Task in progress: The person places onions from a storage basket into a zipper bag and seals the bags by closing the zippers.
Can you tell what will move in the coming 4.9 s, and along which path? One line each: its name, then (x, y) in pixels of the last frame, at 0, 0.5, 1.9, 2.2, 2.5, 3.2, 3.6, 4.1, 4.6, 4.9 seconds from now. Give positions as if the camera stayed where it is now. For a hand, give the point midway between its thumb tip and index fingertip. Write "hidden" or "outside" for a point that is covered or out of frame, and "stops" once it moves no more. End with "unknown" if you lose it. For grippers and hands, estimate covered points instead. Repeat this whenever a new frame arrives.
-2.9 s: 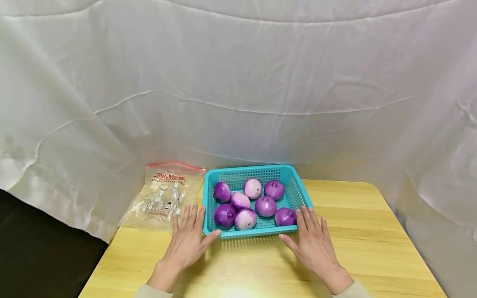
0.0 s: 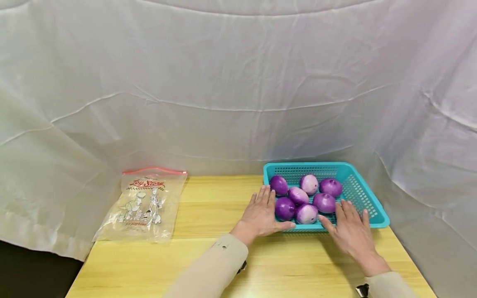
clear zipper bag with red seal: (143, 204) (143, 204) (143, 204) (143, 204) (143, 204) (152, 204) (170, 207) (197, 217) (195, 230) (193, 230)
right hand: (329, 209) (332, 205) (291, 204) (282, 205) (278, 207) stops

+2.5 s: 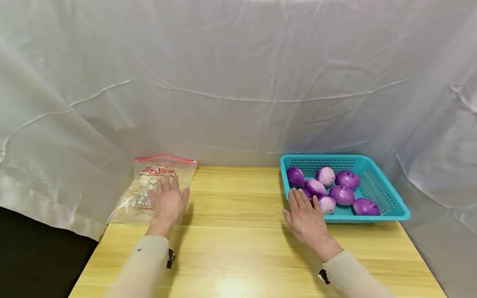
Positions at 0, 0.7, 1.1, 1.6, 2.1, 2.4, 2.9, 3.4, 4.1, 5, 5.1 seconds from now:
clear zipper bag with red seal: (154, 191) (163, 191) (180, 195) (207, 206) (205, 218) (203, 218) (206, 220) (207, 221) (205, 222) (206, 217) (209, 215)
left hand: (184, 181) (182, 189) (194, 194) (213, 214) (194, 230) (207, 212) (221, 216) (223, 208) (249, 207) (240, 193) (240, 190)
right hand: (289, 200) (288, 201) (288, 201) (288, 200) (288, 200) (287, 200) (286, 200) (286, 200) (285, 203) (274, 200) (270, 198)

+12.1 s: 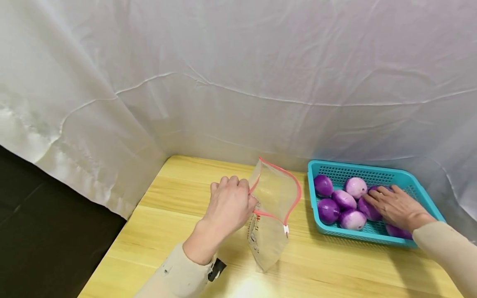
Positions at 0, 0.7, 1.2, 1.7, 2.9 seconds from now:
purple onion: (369, 208) (371, 199) (368, 189) (357, 181) hidden
right hand: (372, 203) (374, 198) (372, 190) (361, 184) unknown

